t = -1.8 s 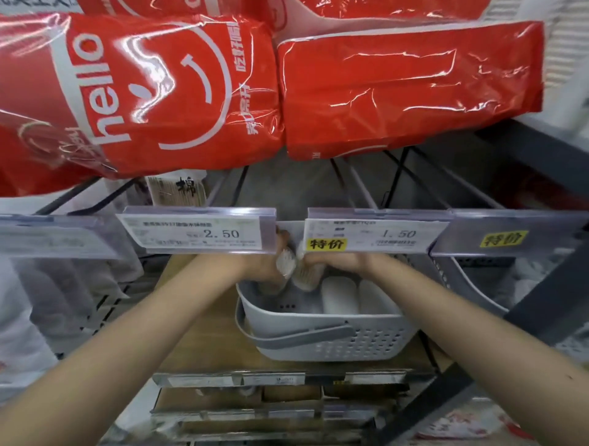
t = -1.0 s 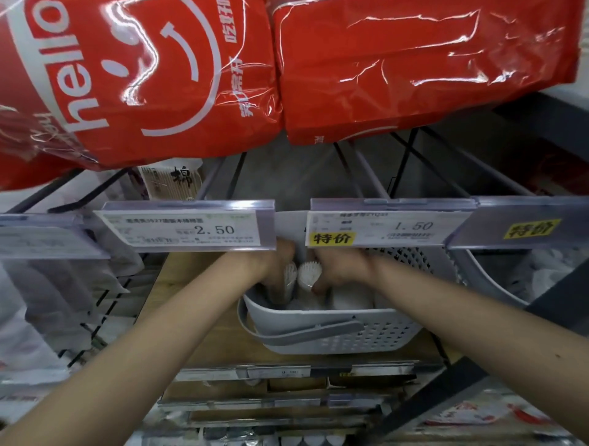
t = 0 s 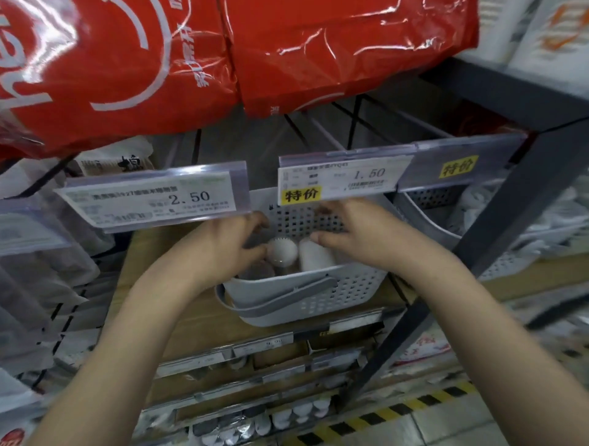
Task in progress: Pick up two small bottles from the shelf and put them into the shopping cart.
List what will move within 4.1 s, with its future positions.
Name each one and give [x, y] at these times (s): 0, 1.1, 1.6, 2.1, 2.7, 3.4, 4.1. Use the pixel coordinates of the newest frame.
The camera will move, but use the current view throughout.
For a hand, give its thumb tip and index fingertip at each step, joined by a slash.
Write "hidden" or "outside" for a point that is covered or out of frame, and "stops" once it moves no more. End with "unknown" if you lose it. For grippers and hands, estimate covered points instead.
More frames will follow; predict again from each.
left hand: [271, 246]/[271, 221] outside outside outside outside outside outside
right hand: [306, 234]/[302, 199] outside outside outside outside outside outside

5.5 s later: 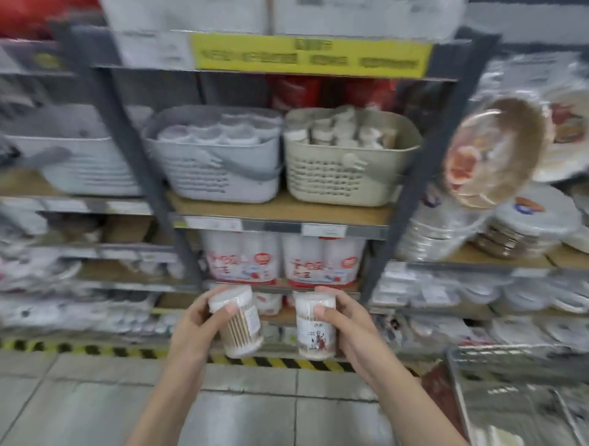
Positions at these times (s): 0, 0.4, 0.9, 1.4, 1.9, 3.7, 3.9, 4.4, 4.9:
clear cotton swab jar with white lid: [237, 321] outside outside outside [33, 106] hidden [54, 143] [59, 154] [60, 159]
cotton swab jar with picture label: [316, 325] [94, 313] outside [26, 125] [56, 114] [81, 127] [77, 127] [79, 156] [85, 164]
left hand: [234, 313]/[225, 289] outside outside outside [36, 114]/[47, 104] unknown
right hand: [304, 314]/[307, 294] [71, 300]/[84, 278] outside outside/[42, 100] [60, 99]/[57, 87] [71, 115]/[81, 102] [67, 114]/[78, 101] [65, 158]/[74, 144] [73, 161]/[78, 159]

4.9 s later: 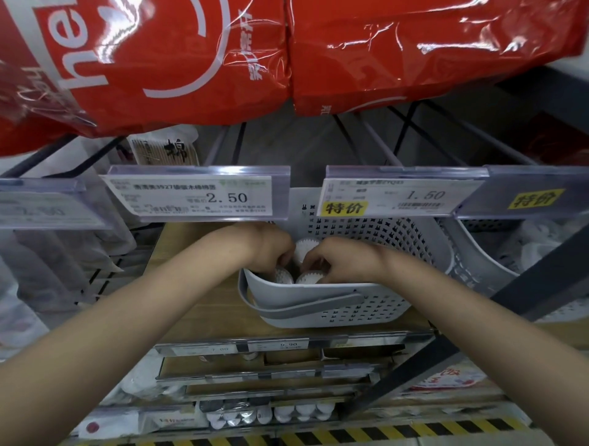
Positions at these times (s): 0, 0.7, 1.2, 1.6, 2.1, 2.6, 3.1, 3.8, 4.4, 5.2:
clear cotton swab jar with white lid: [282, 277] [299, 277] stops
left hand: [276, 270]/[284, 265] [318, 269]/[333, 245] outside outside outside outside outside outside outside outside
right hand: [310, 283]/[299, 270] [390, 273]/[387, 246] outside outside outside outside outside outside outside outside

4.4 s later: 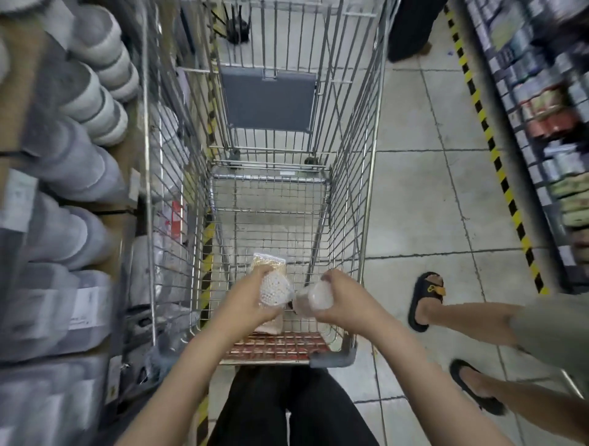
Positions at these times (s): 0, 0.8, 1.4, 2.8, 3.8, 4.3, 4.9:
clear cotton swab jar with white lid: [275, 290] outside hidden hidden hidden hidden hidden
clear cotton swab jar with white lid: [313, 298] [141, 433] outside hidden hidden hidden hidden
left hand: [287, 307]/[275, 265] outside unknown
right hand: [309, 308]/[319, 275] outside/[118, 326] unknown

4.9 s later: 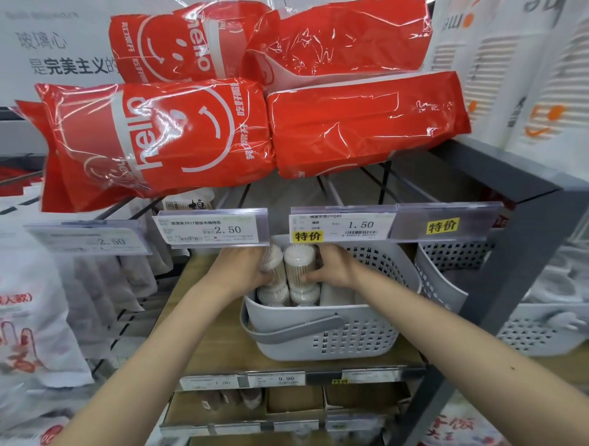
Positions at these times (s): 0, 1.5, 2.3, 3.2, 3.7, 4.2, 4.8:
left hand: [271, 272]/[267, 244] outside outside outside outside outside outside

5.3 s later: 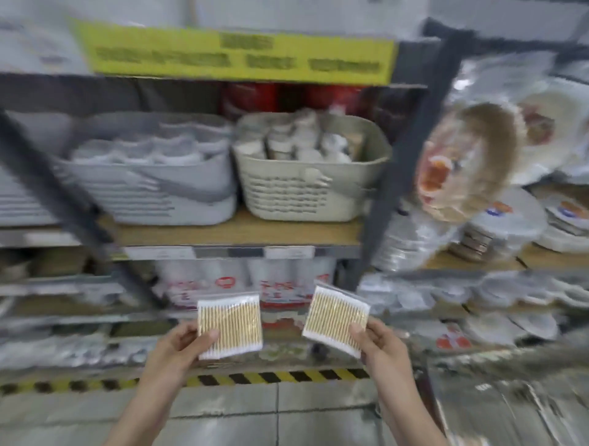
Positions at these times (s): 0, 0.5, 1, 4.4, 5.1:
flat bag of cotton swabs: [230, 326] outside outside hidden hidden
flat bag of cotton swabs: [336, 320] [68, 320] outside outside outside
left hand: [218, 332]/[221, 330] outside outside outside/[22, 125] outside
right hand: [352, 323]/[350, 320] [86, 317]/[85, 309] outside [32, 134]/[36, 138] outside/[8, 250]

